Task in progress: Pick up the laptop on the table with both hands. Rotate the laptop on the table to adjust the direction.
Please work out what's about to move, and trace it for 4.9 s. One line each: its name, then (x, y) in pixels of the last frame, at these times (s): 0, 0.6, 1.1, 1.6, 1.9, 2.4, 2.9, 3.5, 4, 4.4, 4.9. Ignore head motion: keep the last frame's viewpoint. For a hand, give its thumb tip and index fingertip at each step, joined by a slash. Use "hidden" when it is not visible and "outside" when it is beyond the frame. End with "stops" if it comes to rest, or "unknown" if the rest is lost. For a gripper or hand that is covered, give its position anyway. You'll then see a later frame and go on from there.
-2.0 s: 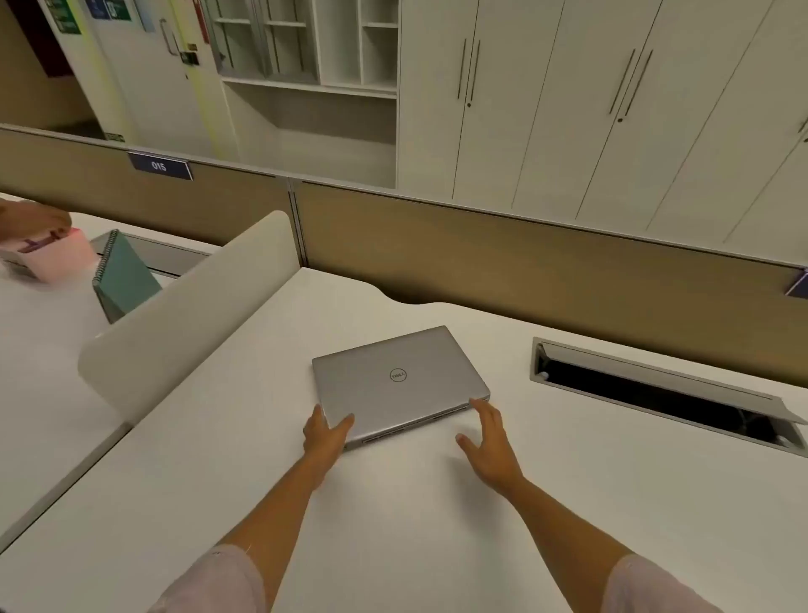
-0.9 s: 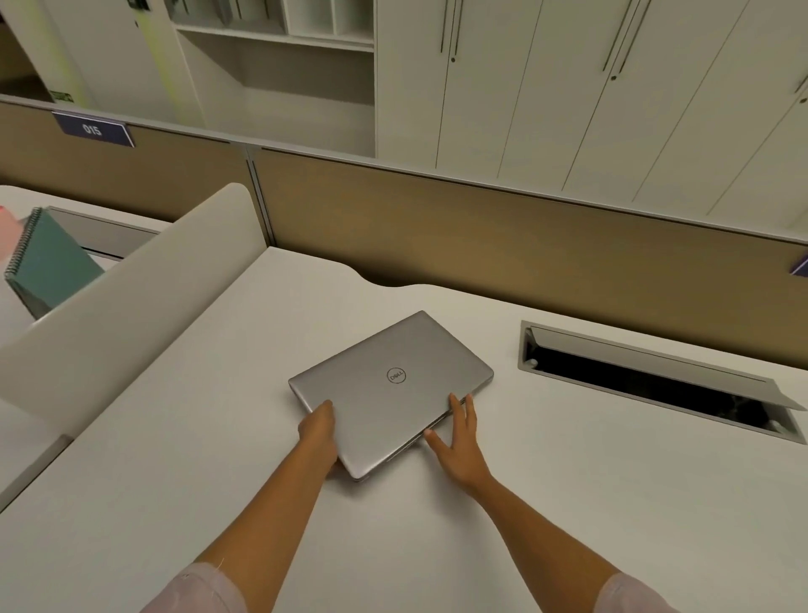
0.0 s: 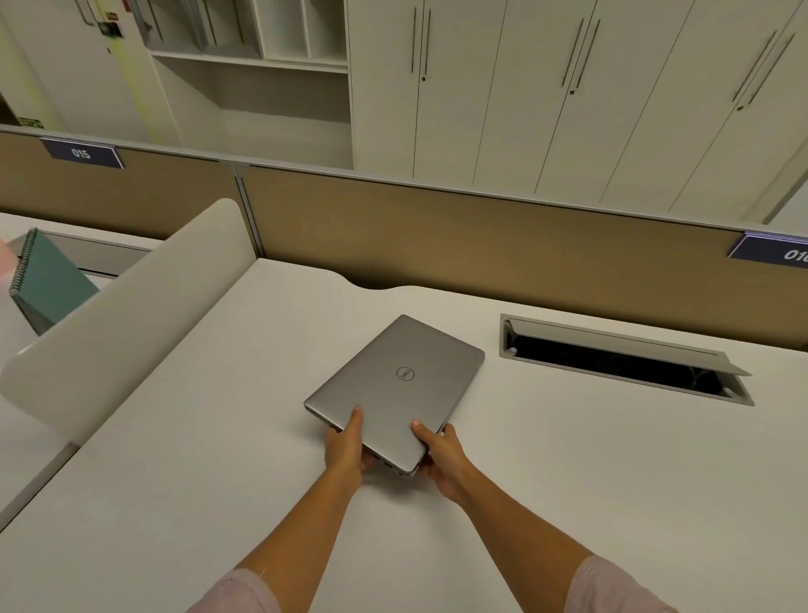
silver Dell laptop: (404, 375) (441, 383) (531, 429) (587, 481) (585, 486) (552, 475) (531, 485) (536, 493) (534, 497) (533, 495) (529, 491)
left hand: (362, 407)/(357, 413) (394, 417)/(382, 408) (460, 444)/(455, 436) (514, 485)/(506, 476) (511, 492)/(504, 483) (479, 497)/(468, 487) (502, 559)/(481, 532) (497, 565)/(482, 578) (492, 565)/outside (471, 552)/(443, 594) (471, 459)/(456, 447)
right hand: (410, 424)/(420, 423) (447, 436)/(456, 434) (629, 441)/(618, 442) (674, 506)/(670, 497) (670, 510)/(667, 500) (630, 510)/(645, 498) (560, 540)/(566, 538) (565, 559)/(605, 599) (574, 578)/(580, 590) (581, 570)/(587, 559) (557, 587)/(576, 537)

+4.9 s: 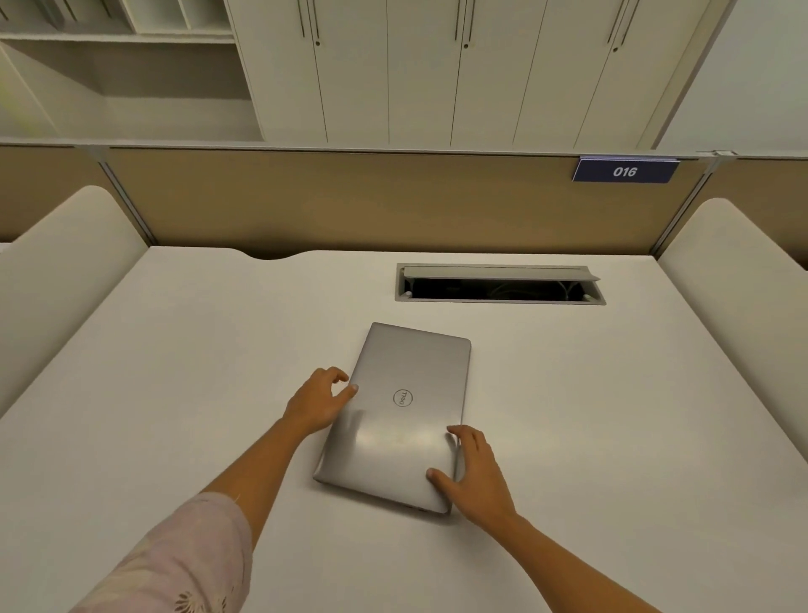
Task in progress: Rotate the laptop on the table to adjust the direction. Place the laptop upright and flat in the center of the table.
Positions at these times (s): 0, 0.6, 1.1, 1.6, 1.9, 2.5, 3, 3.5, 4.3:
silver Dell laptop: (401, 399) (402, 397) (408, 395) (433, 398) (432, 397) (433, 398) (431, 400) (446, 402) (448, 402)
left hand: (355, 386)/(346, 380) (388, 360)/(359, 359) (386, 356)/(358, 359) (389, 377)/(361, 395) (384, 379)/(346, 387) (394, 380)/(365, 353) (392, 392)/(340, 379) (409, 425)/(352, 423) (394, 464)/(375, 413)
right hand: (428, 468)/(449, 429) (421, 522)/(451, 431) (459, 508)/(463, 424) (537, 462)/(524, 408) (537, 452)/(538, 415) (489, 456)/(516, 456) (500, 427)/(529, 414) (496, 390)/(533, 373) (502, 463)/(522, 419)

